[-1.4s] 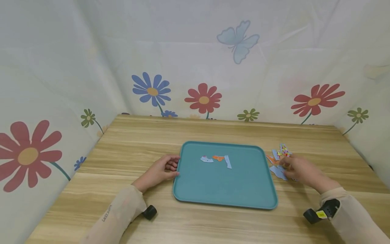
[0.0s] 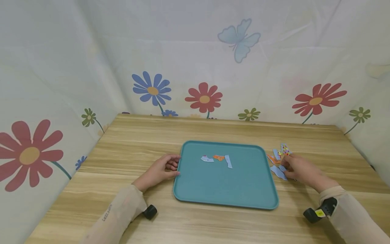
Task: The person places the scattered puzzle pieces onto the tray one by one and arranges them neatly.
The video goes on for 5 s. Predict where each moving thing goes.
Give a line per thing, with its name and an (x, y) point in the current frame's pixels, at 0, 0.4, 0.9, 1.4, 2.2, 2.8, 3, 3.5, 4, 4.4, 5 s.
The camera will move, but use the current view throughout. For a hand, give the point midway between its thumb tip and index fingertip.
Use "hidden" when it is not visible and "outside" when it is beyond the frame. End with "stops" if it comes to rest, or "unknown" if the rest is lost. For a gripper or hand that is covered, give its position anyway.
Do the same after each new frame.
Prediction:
blue puzzle piece with red pattern: (287, 169) (287, 169) (288, 168) (286, 164) (268, 161) (252, 159) (248, 160) (240, 160) (237, 160) stops
right hand: (277, 170) (278, 169) (278, 167) (275, 163) (260, 157) (245, 156) (241, 157) (234, 157) (230, 158) stops

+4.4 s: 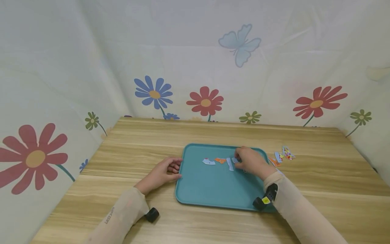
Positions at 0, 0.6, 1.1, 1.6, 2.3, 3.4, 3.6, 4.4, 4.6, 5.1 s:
right hand: (231, 161) (231, 159) (235, 156) (239, 153) (248, 153) (262, 162) (264, 164) (270, 171) stops

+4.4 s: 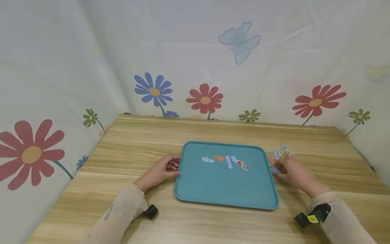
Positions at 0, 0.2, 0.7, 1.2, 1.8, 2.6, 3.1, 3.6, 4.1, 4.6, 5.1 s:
plain light blue puzzle piece: (277, 171) (276, 171) (276, 171) (276, 171) (279, 167) (273, 159) (266, 159) (259, 160) (254, 162) stops
right hand: (268, 169) (269, 170) (270, 171) (270, 171) (273, 167) (266, 159) (259, 159) (253, 161) (249, 162) stops

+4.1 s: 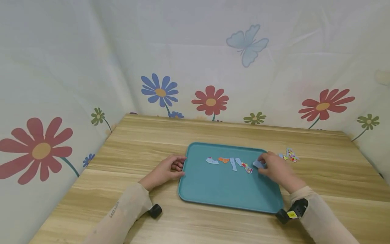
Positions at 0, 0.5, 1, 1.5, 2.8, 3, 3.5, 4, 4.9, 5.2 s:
right hand: (253, 165) (252, 166) (251, 166) (252, 163) (262, 157) (264, 156) (266, 158) (270, 162) stops

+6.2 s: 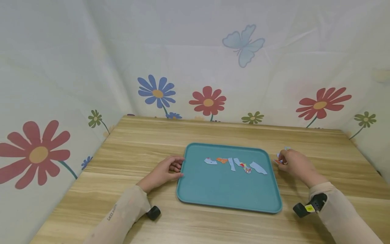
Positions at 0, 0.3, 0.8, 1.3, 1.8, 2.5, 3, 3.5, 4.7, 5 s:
orange puzzle piece: (277, 162) (277, 161) (271, 162) (262, 167) (249, 171) (229, 176) (223, 181) (223, 183) (227, 184) (227, 184)
right hand: (273, 162) (271, 162) (264, 163) (255, 167) (244, 171) (224, 176) (220, 180) (219, 180) (245, 161) (253, 157)

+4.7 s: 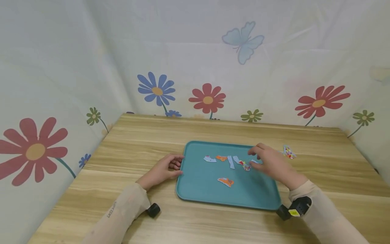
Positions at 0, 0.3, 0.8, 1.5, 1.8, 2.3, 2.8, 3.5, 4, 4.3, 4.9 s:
blue puzzle piece with yellow pattern: (281, 156) (281, 156) (281, 156) (282, 155) (282, 155) (281, 155) (281, 155) (283, 152) (280, 149) (274, 151) (256, 165)
right hand: (244, 159) (252, 155) (265, 151) (273, 154) (274, 155) (274, 156) (273, 155) (274, 153) (271, 150) (266, 153) (250, 167)

